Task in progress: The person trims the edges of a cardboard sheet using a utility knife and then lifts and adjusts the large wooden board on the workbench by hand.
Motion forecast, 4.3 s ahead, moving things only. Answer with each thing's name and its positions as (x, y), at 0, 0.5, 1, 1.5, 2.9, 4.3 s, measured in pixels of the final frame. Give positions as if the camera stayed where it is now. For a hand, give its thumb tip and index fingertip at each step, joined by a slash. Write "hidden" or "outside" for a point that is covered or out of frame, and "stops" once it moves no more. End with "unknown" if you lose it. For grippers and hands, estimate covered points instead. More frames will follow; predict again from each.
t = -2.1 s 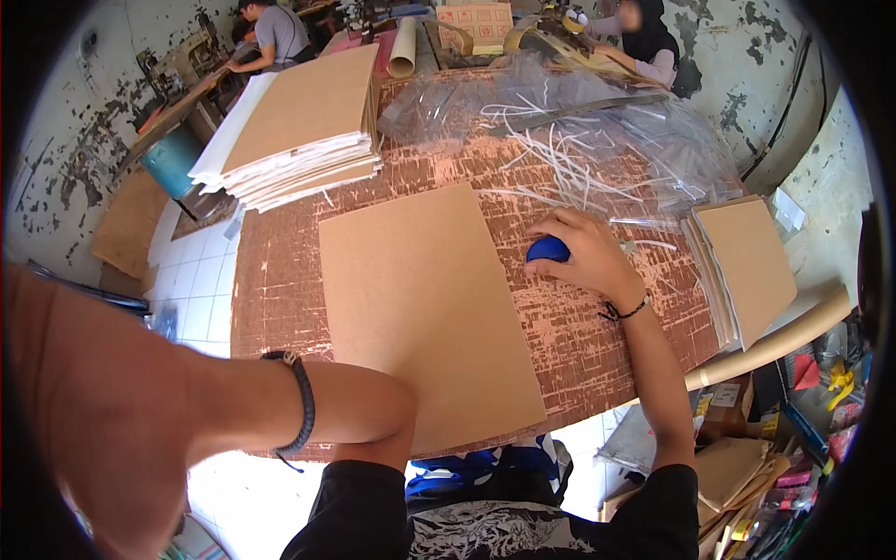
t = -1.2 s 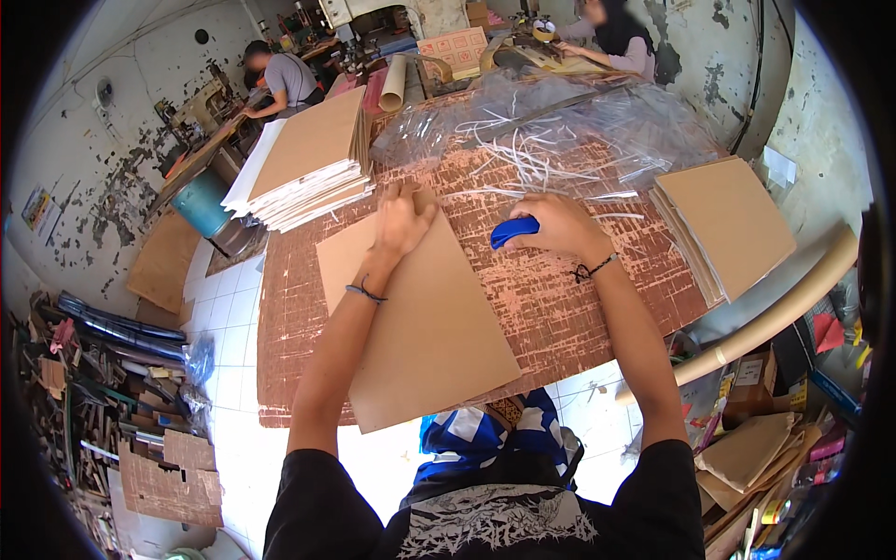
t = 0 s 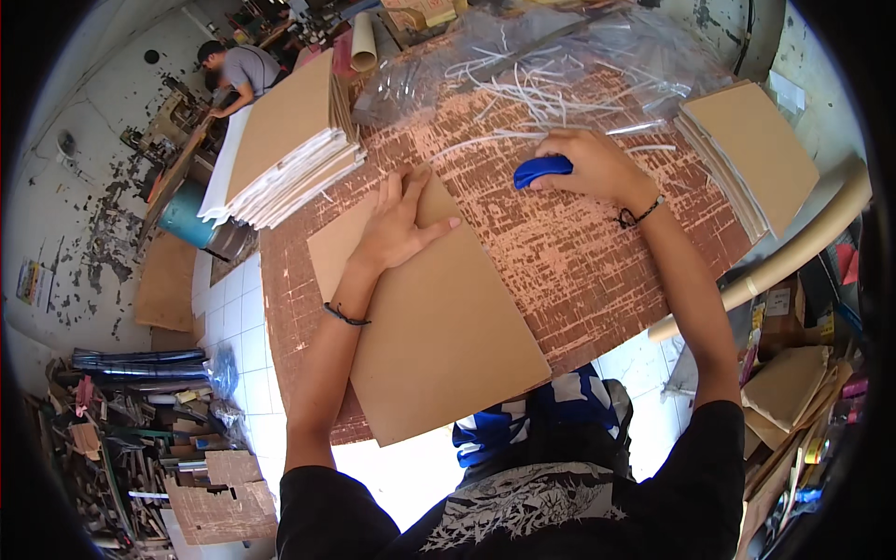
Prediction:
left hand: (453, 223)/(424, 170) (450, 236)/(421, 169) (450, 238)/(422, 172) (452, 237)/(426, 173) (439, 367)/(420, 356) (442, 368)/(426, 358)

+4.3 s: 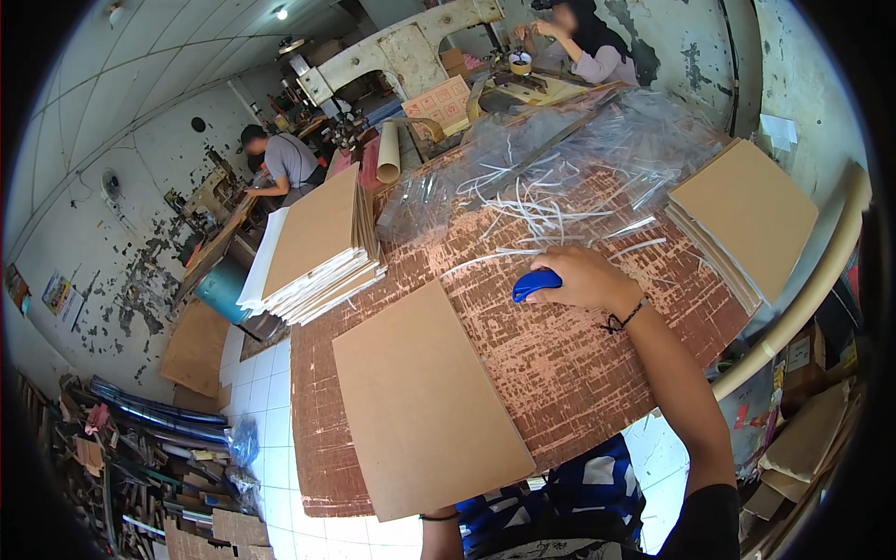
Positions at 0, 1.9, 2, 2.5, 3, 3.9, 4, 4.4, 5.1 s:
blue utility knife: (535, 283) (555, 262) (554, 263) (553, 266) (555, 261) (546, 276) (541, 278) (512, 266) (510, 234)
left hand: (455, 461)/(440, 451) (339, 496)/(326, 486) (339, 500)/(324, 489) (337, 515)/(317, 501) (337, 529)/(306, 516) (403, 548)/(397, 533) outside (446, 335)/(430, 302) (453, 311)/(435, 284)
right hand: (532, 301)/(538, 277) (549, 273)/(555, 253) (543, 277)/(550, 257) (544, 277)/(552, 258) (546, 274)/(553, 257) (544, 292)/(547, 263) (539, 295)/(541, 266) (511, 283)/(513, 250) (491, 268)/(506, 231)

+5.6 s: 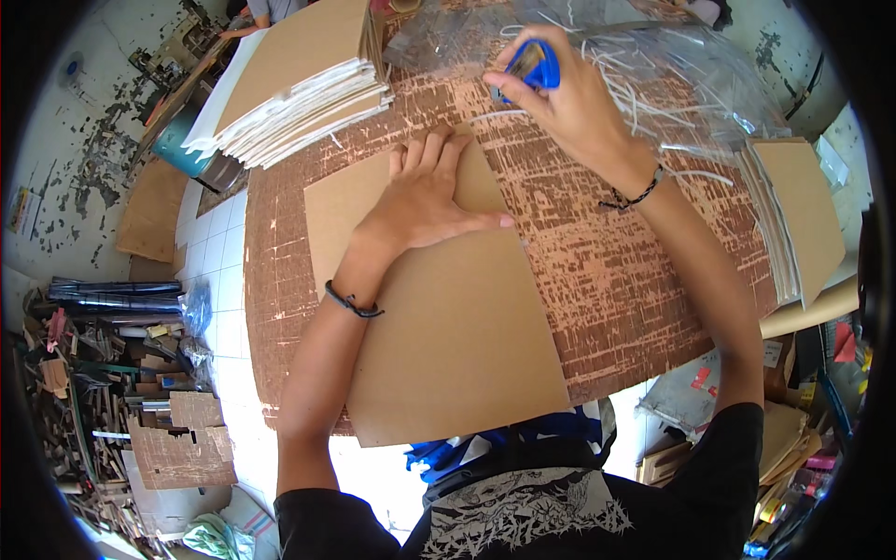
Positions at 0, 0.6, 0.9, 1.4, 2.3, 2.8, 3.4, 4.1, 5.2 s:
blue utility knife: (528, 69) (548, 82) (582, 87) (575, 172) (563, 190) (568, 186) (567, 189) (542, 231) (632, 81)
left hand: (502, 222)/(466, 135) (469, 163)/(452, 130) (465, 162)/(452, 136) (461, 161)/(447, 136) (464, 164)/(452, 147) (464, 166)/(451, 145) (458, 166)/(450, 144) (467, 164)/(453, 147) (456, 164)/(447, 154)
right hand: (490, 86)/(520, 49) (530, 73)/(543, 56) (562, 70)/(563, 62) (521, 185)/(542, 157) (514, 202)/(537, 176) (513, 196)/(531, 166) (512, 200)/(532, 168) (502, 220)/(512, 196) (609, 63)/(625, 68)

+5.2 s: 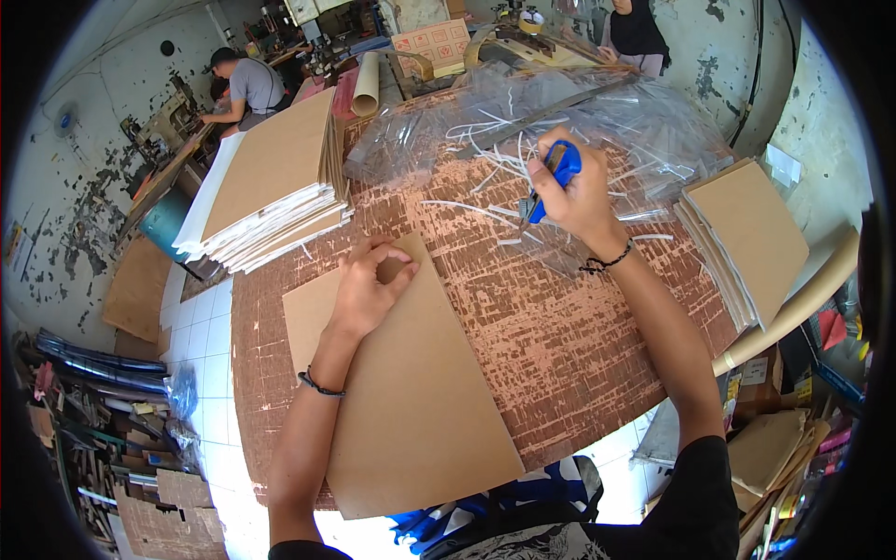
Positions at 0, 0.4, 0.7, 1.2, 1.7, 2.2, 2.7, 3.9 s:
blue utility knife: (552, 175) (541, 181) (547, 173) (505, 202) (461, 242) (468, 245) (489, 236) (471, 242)
right hand: (529, 163)/(545, 163) (520, 176)/(535, 169) (525, 162)/(542, 159) (487, 202)/(485, 184) (448, 264)/(440, 226) (465, 264)/(457, 218) (468, 242)/(463, 225) (459, 251)/(446, 228)

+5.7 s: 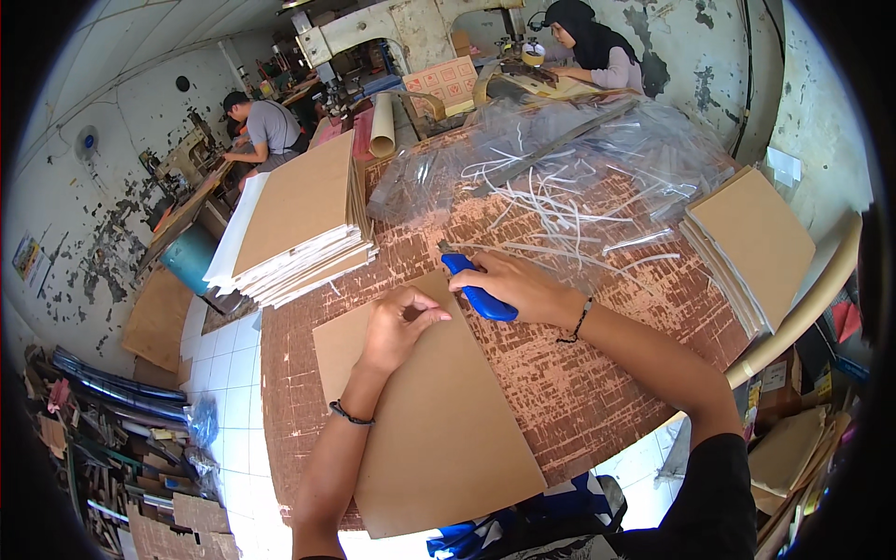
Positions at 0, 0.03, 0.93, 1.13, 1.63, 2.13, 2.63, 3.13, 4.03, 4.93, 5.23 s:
blue utility knife: (475, 288) (475, 288) (484, 301) (474, 270) (493, 253) (487, 273) (482, 288) (483, 270) (484, 261) (481, 277) (478, 282)
left hand: (442, 312)/(431, 313) (443, 313)/(431, 314) (586, 243)/(615, 196) (481, 183)/(486, 164) (431, 289)/(434, 275) (436, 288)/(435, 275) (437, 289)/(436, 275) (435, 290)/(439, 275) (437, 284)/(437, 274) (438, 284)/(438, 271) (444, 276)/(441, 268)
right hand: (484, 307)/(457, 287) (484, 307)/(456, 287) (473, 292)/(450, 280) (481, 277)/(461, 255) (473, 255)/(468, 237) (464, 281)/(460, 253) (463, 292)/(461, 262) (462, 277)/(467, 245) (464, 267)/(462, 252) (462, 282)/(456, 254) (460, 290)/(457, 262)

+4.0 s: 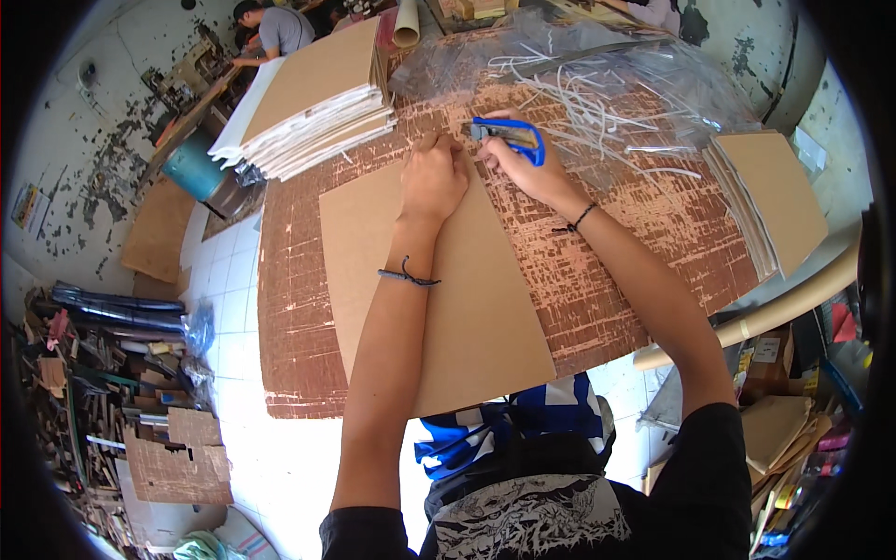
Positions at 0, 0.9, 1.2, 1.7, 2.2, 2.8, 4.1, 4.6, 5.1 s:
blue utility knife: (507, 137) (502, 152) (499, 155) (517, 164) (521, 184) (534, 224) (551, 317) (550, 327) (552, 325)
right hand: (485, 140)/(485, 126) (482, 154)/(478, 127) (479, 161)/(479, 133) (493, 171)/(487, 148) (499, 189)/(493, 162) (512, 225)/(504, 190) (538, 321)/(533, 262) (537, 338)/(532, 278) (535, 339)/(537, 271)

